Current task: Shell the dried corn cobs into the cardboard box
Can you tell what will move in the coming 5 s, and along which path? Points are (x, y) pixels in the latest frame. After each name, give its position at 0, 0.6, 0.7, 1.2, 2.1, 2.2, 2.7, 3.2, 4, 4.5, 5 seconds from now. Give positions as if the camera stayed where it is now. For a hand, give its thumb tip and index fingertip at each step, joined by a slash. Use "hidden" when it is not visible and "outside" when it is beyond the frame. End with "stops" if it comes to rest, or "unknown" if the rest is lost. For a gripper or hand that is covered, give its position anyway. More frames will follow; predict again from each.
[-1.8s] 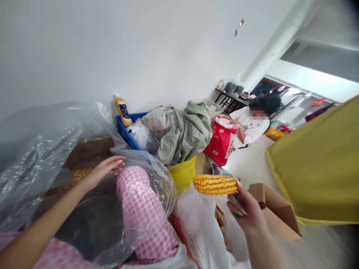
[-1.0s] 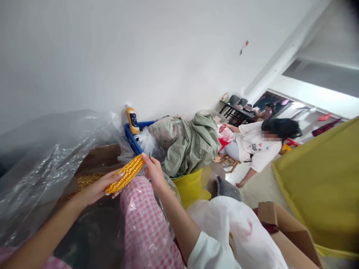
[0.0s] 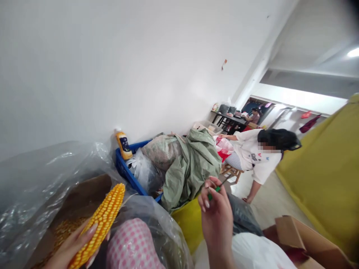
yellow dried corn cob: (101, 223) (88, 219) (84, 217) (89, 207) (114, 213) (108, 214) (106, 219) (103, 219) (57, 220) (62, 229) (64, 238)
green-handled screwdriver: (218, 188) (116, 173) (115, 173) (110, 174) (124, 178) (123, 177) (118, 180) (111, 182) (73, 226) (71, 235) (76, 232)
left hand: (96, 222)/(103, 224) (80, 213)/(95, 210) (74, 211)/(91, 212) (83, 213)/(86, 205) (94, 240)/(101, 232) (81, 225)/(89, 221) (98, 229)/(103, 213) (95, 223)/(104, 215) (45, 213)/(59, 220) (52, 223)/(58, 242) (54, 230)/(67, 241)
right hand: (211, 186)/(211, 180) (116, 170)/(108, 177) (115, 169)/(107, 176) (108, 174)/(97, 185) (121, 183)/(121, 188) (119, 183)/(120, 189) (113, 187)/(114, 192) (112, 183)/(111, 193) (76, 222)/(78, 232) (78, 240)/(79, 242) (75, 244)/(78, 246)

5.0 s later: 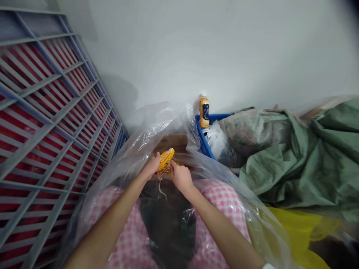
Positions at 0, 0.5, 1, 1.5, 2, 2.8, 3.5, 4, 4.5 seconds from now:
yellow dried corn cob: (165, 159) (167, 159) (171, 155) (172, 153) (181, 162) (185, 166) (183, 168) (183, 168) (205, 162)
green-handled screwdriver: (172, 159) (174, 159) (176, 158) (174, 154) hidden hidden hidden (195, 144) (217, 141)
left hand: (162, 151)/(166, 162) (165, 153)/(167, 164) (166, 150)/(172, 159) (167, 147)/(175, 158) (177, 151)/(187, 171) (184, 161)/(188, 168) (181, 157)/(186, 167) (179, 156)/(185, 163) (173, 154)/(183, 157)
right hand: (170, 166)/(170, 169) (174, 164)/(174, 166) (177, 158)/(177, 161) (176, 153)/(176, 159) (191, 142)/(188, 146) (188, 147)/(189, 152) (189, 148)/(190, 152) (190, 146)/(191, 150) (217, 142)/(216, 147)

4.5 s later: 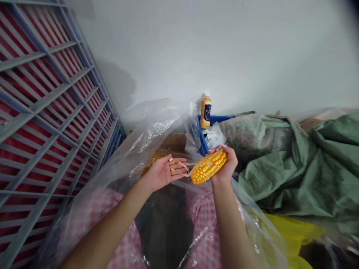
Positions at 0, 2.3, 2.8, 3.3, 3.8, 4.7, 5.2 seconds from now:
yellow dried corn cob: (209, 167) (204, 174) (201, 176) (195, 173) (194, 175) (192, 174) (191, 175)
left hand: (173, 155)/(185, 160) (141, 140)/(144, 139) (170, 140)/(175, 147) (197, 174)/(194, 180) (191, 174)/(191, 183) (187, 170)/(188, 183) (189, 172)/(189, 186)
right hand: (224, 146)/(222, 152) (213, 147)/(212, 152) (207, 149)/(206, 151) (198, 148)/(200, 153) (196, 150)/(198, 155) (195, 150)/(197, 155) (192, 152)/(195, 156)

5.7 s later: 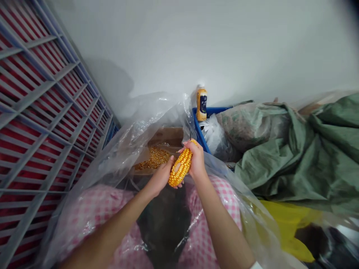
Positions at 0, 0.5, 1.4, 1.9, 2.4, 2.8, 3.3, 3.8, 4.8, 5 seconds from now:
yellow dried corn cob: (181, 166) (183, 168) (183, 170) (181, 170) (183, 171) (185, 171) (162, 149) (164, 152) (161, 159) (165, 162)
green-handled screwdriver: (191, 137) (192, 137) (188, 140) (188, 140) (188, 139) (189, 138) (173, 148) (173, 154) (169, 156) (167, 156)
left hand: (176, 155)/(185, 171) (183, 164)/(186, 169) (182, 164)/(181, 175) (178, 162)/(182, 175) (173, 155)/(173, 151) (177, 157)/(191, 170) (156, 142)/(163, 144) (156, 146)/(163, 151) (155, 151)/(164, 159) (159, 156)/(169, 161)

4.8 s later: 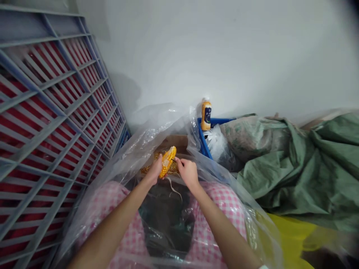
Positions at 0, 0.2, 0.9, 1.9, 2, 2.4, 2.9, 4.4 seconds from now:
yellow dried corn cob: (167, 162) (170, 165) (172, 160) (171, 159) (172, 158) (174, 164) (170, 157) (180, 169)
green-handled screwdriver: (174, 159) (173, 159) (179, 156) (181, 154) (182, 154) (178, 153) (183, 152) hidden
left hand: (162, 155)/(169, 162) (165, 159)/(174, 165) (167, 153)/(170, 161) (166, 152)/(169, 160) (167, 152)/(169, 161) (168, 155)/(175, 163) (165, 150)/(168, 158) (186, 166)/(183, 169)
right hand: (176, 158)/(176, 167) (177, 157)/(176, 166) (181, 157)/(185, 165) (183, 154)/(187, 162) (183, 155)/(187, 163) (181, 154)/(182, 163) (184, 152)/(189, 163) (184, 149)/(184, 157)

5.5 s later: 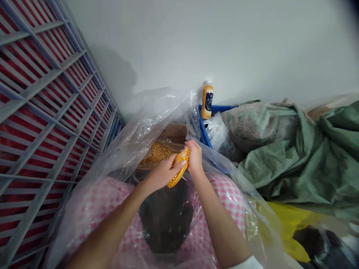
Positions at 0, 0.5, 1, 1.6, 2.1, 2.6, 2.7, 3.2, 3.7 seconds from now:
left hand: (183, 162)/(185, 162) (184, 161)/(187, 156) (185, 163)/(187, 151) (183, 162)/(184, 156) (183, 156)/(186, 154) (182, 159)/(184, 158) (181, 158)/(183, 158) (182, 159)/(185, 154) (186, 161)/(186, 154)

